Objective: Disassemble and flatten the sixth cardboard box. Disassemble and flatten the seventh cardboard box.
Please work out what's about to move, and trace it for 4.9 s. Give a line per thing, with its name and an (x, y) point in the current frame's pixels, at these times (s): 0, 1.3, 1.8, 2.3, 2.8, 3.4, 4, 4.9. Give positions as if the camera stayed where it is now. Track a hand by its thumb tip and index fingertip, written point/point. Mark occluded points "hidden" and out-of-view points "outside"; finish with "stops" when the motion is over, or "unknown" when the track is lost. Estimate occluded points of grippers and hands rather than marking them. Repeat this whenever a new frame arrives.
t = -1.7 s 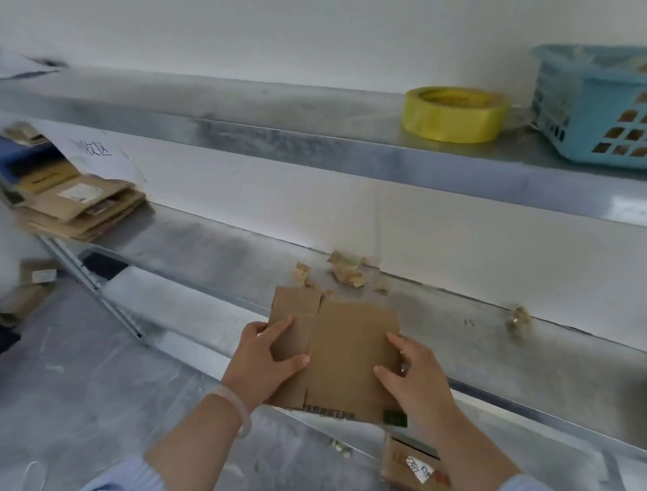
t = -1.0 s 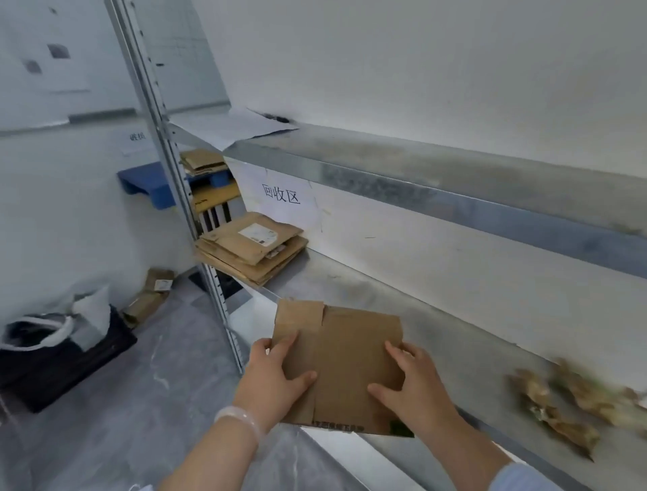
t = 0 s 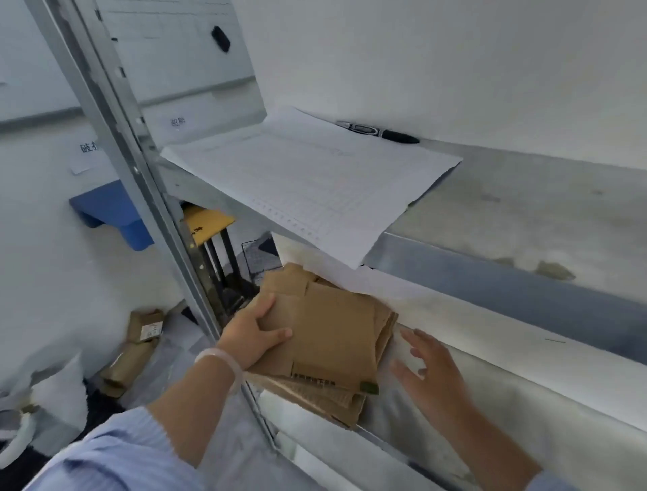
flattened brown cardboard box: (318, 334) (306, 314) hidden hidden hidden hidden hidden hidden
left hand: (292, 327)/(272, 290) (392, 366)/(403, 324) outside unknown
right hand: (390, 361)/(399, 330) (437, 436)/(482, 400) unknown

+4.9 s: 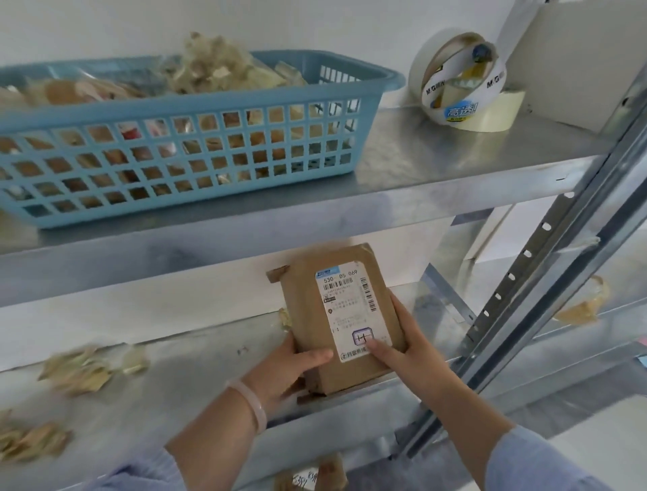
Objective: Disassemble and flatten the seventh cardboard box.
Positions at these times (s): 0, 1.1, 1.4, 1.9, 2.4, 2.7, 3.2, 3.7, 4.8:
small cardboard box with white shipping label: (337, 319) (270, 347) (270, 339) (269, 346) (264, 357) stops
left hand: (338, 356)/(327, 327) (197, 333)/(214, 338) (206, 359)/(201, 358) (199, 369)/(194, 382) (180, 362)/(176, 370) (191, 357)/(180, 360) (198, 330)/(210, 342) (198, 348)/(202, 349) (186, 365)/(196, 360)
right hand: (364, 343)/(384, 295) (280, 359)/(268, 319) (249, 363)/(237, 319) (251, 368)/(239, 332) (248, 382)/(229, 350) (245, 381)/(230, 350) (236, 381)/(228, 351) (239, 385)/(227, 356) (237, 380)/(228, 356)

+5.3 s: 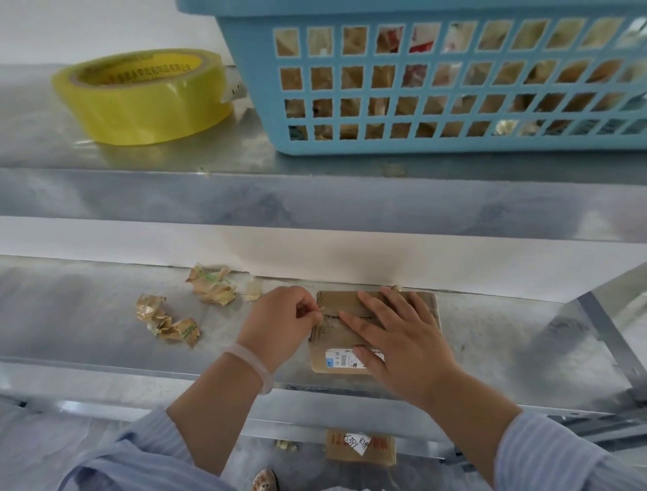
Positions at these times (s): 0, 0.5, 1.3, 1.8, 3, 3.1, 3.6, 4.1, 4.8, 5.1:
small cardboard box with white shipping label: (373, 331) (376, 334) (373, 333) (373, 333) (387, 333) (388, 335) (387, 342) stops
strip of clear packing tape: (322, 313) (322, 318) (311, 317) (310, 317) hidden hidden (437, 322) (443, 330) (453, 326) (447, 323)
left hand: (319, 310)/(317, 315) (318, 318)/(321, 318) (306, 349)/(321, 333) (310, 323)/(313, 324) (409, 340)/(400, 297) (407, 342)/(400, 304) (399, 349)/(396, 317) stops
right hand: (357, 346)/(348, 316) (357, 347)/(347, 318) (356, 348)/(348, 317) (355, 348)/(346, 317) (444, 339)/(441, 341) (446, 335)/(442, 334) (442, 324)/(439, 321) (444, 325)/(443, 329) (464, 331)/(455, 328) (454, 315)/(458, 313)

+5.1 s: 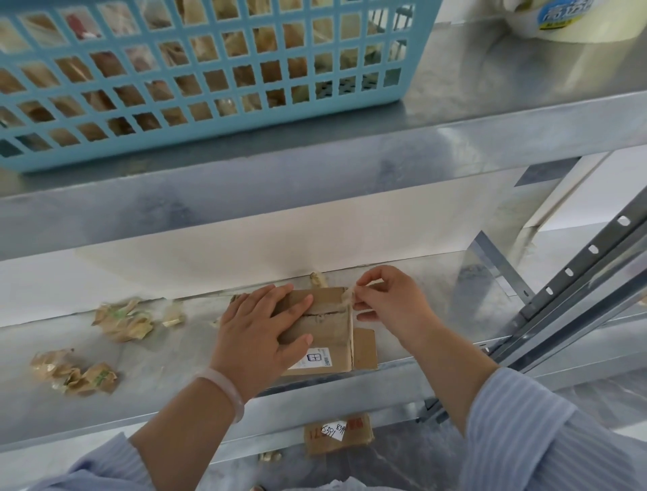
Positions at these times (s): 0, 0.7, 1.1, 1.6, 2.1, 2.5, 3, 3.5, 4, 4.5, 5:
strip of clear packing tape: (350, 297) (345, 285) (346, 288) (347, 290) (347, 288) (347, 290) (355, 292) (352, 288) stops
left hand: (306, 335)/(307, 303) (315, 315)/(304, 281) (315, 315)/(305, 281) (313, 316)/(303, 287) (314, 326)/(308, 293) stops
right hand: (356, 288)/(358, 285) (350, 314)/(354, 316) (351, 308)/(352, 317) (360, 305)/(360, 310) (347, 292)/(348, 288) (348, 294)/(352, 301) (359, 290)/(357, 287) (359, 298)/(353, 281) (352, 304)/(353, 306) (361, 302)/(359, 309) (353, 300)/(357, 305)

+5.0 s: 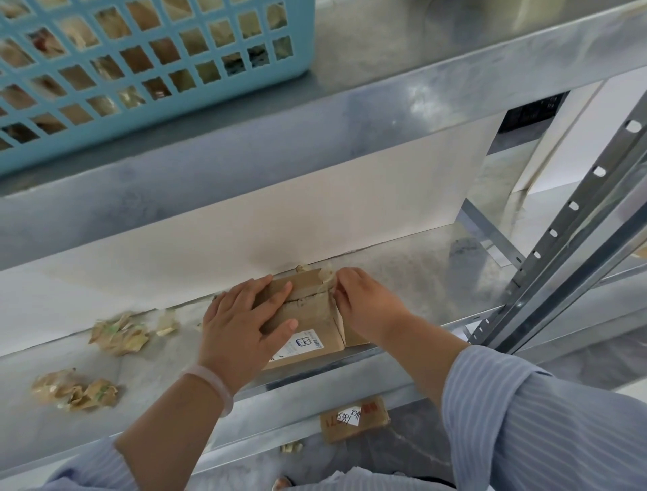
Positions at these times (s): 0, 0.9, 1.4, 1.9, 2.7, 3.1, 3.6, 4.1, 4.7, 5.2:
strip of clear packing tape: (330, 279) (327, 278) (329, 278) (330, 286) (324, 282) (303, 278) (294, 286) (305, 283) (281, 281) (287, 293)
left hand: (289, 319)/(286, 284) (290, 317)/(286, 284) (290, 318)/(287, 284) (290, 318)/(287, 284) (291, 319)/(287, 282) (296, 314)/(294, 287) (305, 291)/(301, 293) (314, 290)/(306, 280) (274, 277)/(275, 285) (276, 305)/(284, 299)
right hand: (334, 289)/(339, 293) (335, 288)/(334, 287) (337, 286)/(341, 296) (333, 301)/(332, 293) (332, 287)/(338, 294) (315, 277)/(319, 283) (303, 289)/(300, 294) (314, 291)/(302, 295) (320, 321)/(313, 275) (310, 312)/(304, 283)

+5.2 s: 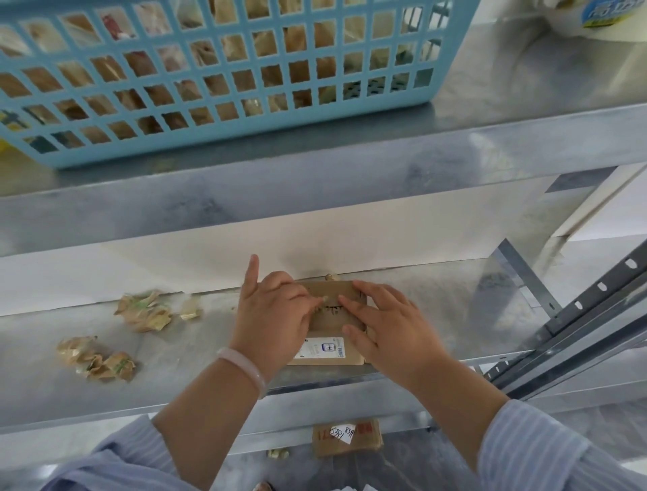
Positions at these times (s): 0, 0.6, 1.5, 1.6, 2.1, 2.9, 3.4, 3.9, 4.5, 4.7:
strip of clear packing tape: (322, 301) (316, 313) (304, 304) (300, 305) (285, 304) (259, 302) (263, 310) (237, 306) (242, 305) (242, 306)
left hand: (311, 310)/(319, 306) (319, 308)/(306, 311) (308, 306)/(303, 313) (299, 302)/(298, 306) (291, 317)/(286, 310) (248, 304)/(252, 303) (264, 304)/(255, 300) (228, 300)/(224, 306) (245, 299)/(238, 292) (245, 308)/(250, 319)
right hand: (344, 323)/(340, 293) (336, 336)/(332, 307) (326, 335)/(317, 297) (326, 333)/(319, 294) (324, 332)/(315, 306) (324, 331)/(313, 305) (312, 337)/(318, 315) stops

